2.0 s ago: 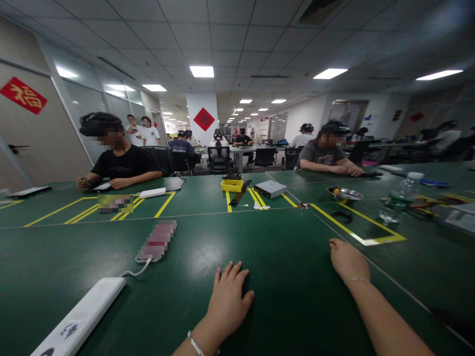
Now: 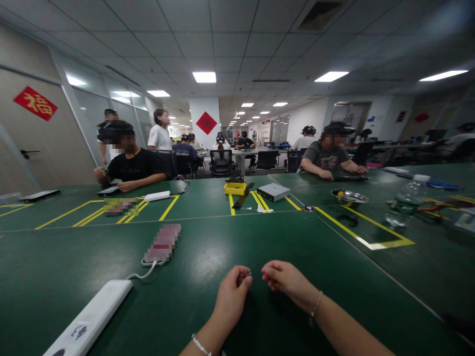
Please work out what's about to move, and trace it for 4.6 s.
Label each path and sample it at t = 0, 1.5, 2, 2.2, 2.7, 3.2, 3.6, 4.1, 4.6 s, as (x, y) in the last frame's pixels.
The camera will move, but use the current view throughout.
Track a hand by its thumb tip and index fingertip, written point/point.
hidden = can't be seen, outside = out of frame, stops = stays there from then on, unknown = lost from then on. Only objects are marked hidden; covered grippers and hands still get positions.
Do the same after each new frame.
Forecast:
small orange plastic cap: (263, 275) (259, 272) (259, 270) (259, 271) (320, 258) (349, 251) (351, 255) (354, 263) (354, 263)
small black and silver connector: (248, 274) (252, 277) (251, 276) (251, 277) (250, 282) (346, 253) (350, 255) (355, 258) hidden
left hand: (250, 278)/(251, 276) (251, 282)/(252, 280) (250, 279)/(250, 281) (251, 279)/(250, 282) (251, 283)/(252, 281) (244, 281)/(241, 265) (245, 282)/(243, 267) (249, 287)/(250, 269) (248, 287)/(248, 269)
right hand: (263, 270)/(263, 273) (253, 276)/(253, 278) (257, 274)/(247, 275) (256, 274)/(246, 274) (252, 274)/(249, 274) (349, 248)/(347, 250) (345, 246)/(347, 243) (262, 283)/(253, 267) (345, 258)/(341, 250)

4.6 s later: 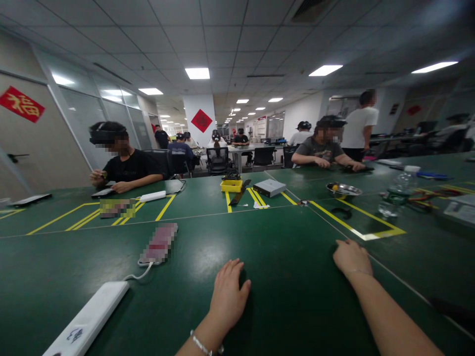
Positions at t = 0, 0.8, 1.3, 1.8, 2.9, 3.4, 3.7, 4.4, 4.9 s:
small orange plastic cap: (346, 254) (346, 254) (346, 254) (346, 254) (256, 267) (257, 264) (257, 268) (250, 266) (251, 264)
left hand: (246, 282)/(245, 265) (247, 283)/(246, 269) (249, 280)/(249, 267) (245, 268)/(249, 278) (244, 266)/(248, 270) (248, 276)/(247, 268) (247, 277)/(247, 268) (246, 275)/(247, 270) (246, 275)/(246, 272)
right hand: (340, 250)/(336, 242) (339, 245)/(334, 240) (297, 245)/(289, 236) (277, 259)/(270, 244) (257, 271)/(257, 265) (258, 261)/(255, 263) (257, 264)/(256, 264) (253, 268)/(248, 265) (253, 269)/(247, 267)

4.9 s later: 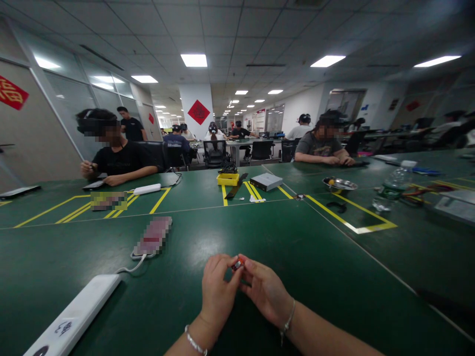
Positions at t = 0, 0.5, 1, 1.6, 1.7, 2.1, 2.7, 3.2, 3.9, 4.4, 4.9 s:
small orange plastic cap: (241, 259) (299, 228) (313, 234) (341, 246) (341, 246) (341, 246) (341, 246) (341, 246) (341, 246) (296, 250) (260, 253)
small black and silver connector: (237, 265) (296, 229) (314, 235) (339, 243) (339, 243) (310, 251) (268, 261) (235, 269) (241, 265) (239, 262) (237, 264)
left hand: (239, 267)/(239, 265) (234, 264)/(231, 252) (233, 266)/(233, 260) (237, 273)/(239, 260) (237, 274)/(241, 261) (237, 275)/(241, 264) (237, 275)/(241, 266) (239, 271)/(242, 265) (240, 266)/(241, 267) (237, 263)/(239, 266) (238, 267)/(238, 263)
right hand: (247, 262)/(240, 259) (299, 229)/(299, 230) (343, 238)/(344, 239) (246, 279)/(238, 261) (262, 261)/(255, 248) (338, 244)/(327, 237) (333, 237)/(326, 231) (304, 235)/(296, 229) (296, 240)/(289, 230) (313, 243)/(305, 242) (259, 249)/(258, 249)

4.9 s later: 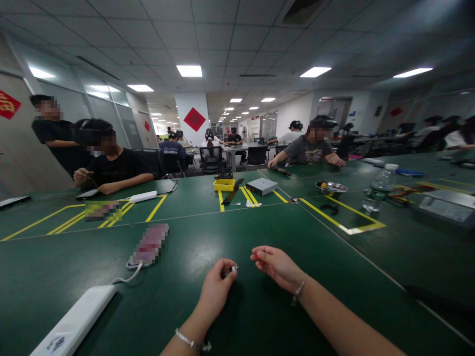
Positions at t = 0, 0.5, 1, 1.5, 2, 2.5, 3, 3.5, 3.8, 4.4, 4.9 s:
small orange plastic cap: (255, 256) (247, 263) (243, 268) (240, 266) hidden hidden hidden hidden (336, 248) stops
small black and silver connector: (234, 269) (234, 265) (238, 268) (238, 269) (237, 269) (237, 272) (316, 234) (331, 242) (341, 247) hidden hidden
left hand: (235, 272)/(235, 268) (233, 269)/(236, 262) (237, 274)/(240, 266) (238, 275)/(241, 268) (237, 273)/(240, 268) (237, 275)/(239, 270) (223, 269)/(224, 256) (228, 274)/(228, 261) (231, 276)/(231, 259) (236, 283)/(239, 267) (237, 284)/(241, 271)
right hand: (256, 253)/(255, 253) (251, 268)/(251, 261) (246, 264)/(243, 266) (245, 260)/(240, 268) (240, 267)/(237, 266) (240, 268)/(237, 270) (318, 233)/(316, 235) (341, 239)/(345, 241) (281, 242)/(279, 231) (321, 238)/(315, 229) (337, 244)/(332, 242)

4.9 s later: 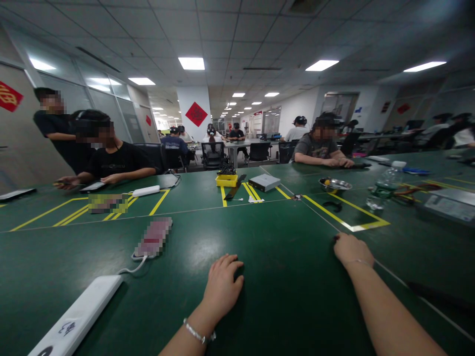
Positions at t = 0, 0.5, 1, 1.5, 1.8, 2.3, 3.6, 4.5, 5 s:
small orange plastic cap: (340, 244) (340, 244) (340, 244) (316, 237) (306, 234) (248, 258) (244, 259) hidden hidden
small black and silver connector: hidden (316, 230) hidden hidden hidden (240, 257) (240, 263) (242, 265) (335, 237)
left hand: (240, 277)/(244, 265) (241, 273)/(245, 264) (243, 267)/(245, 274) (234, 257)/(239, 264) (236, 260)/(237, 260) (237, 261)/(241, 258) (240, 268)/(243, 261) (242, 267)/(244, 264) (235, 268)/(233, 257)
right hand: (340, 241)/(335, 238) (318, 232)/(313, 230) (250, 269)/(248, 259) (332, 240)/(334, 243) (306, 236)/(305, 236) (251, 254)/(248, 256) (248, 254)/(240, 261) (243, 259)/(239, 264) (337, 234)/(334, 235)

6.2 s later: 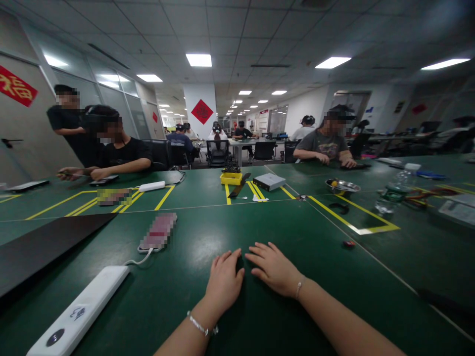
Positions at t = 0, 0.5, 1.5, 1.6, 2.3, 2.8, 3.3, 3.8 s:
small orange plastic cap: (346, 243) (346, 243) (346, 243) (346, 243) (346, 243) (321, 248) (292, 253) (256, 260)
small black and silver connector: (350, 245) hidden hidden hidden hidden hidden hidden (244, 261)
left hand: (240, 270)/(241, 251) (242, 272)/(242, 254) (243, 273)/(245, 259) (243, 271)/(245, 258) (245, 259)/(249, 263) (242, 254)/(246, 261) (246, 261)/(246, 259) (245, 266)/(243, 255)
right hand: (256, 268)/(247, 253) (347, 245)/(339, 241) (335, 236)/(333, 237) (325, 232)/(322, 231) (274, 247)/(273, 234) (339, 245)/(335, 246) (286, 241)/(287, 240) (254, 256)/(255, 254)

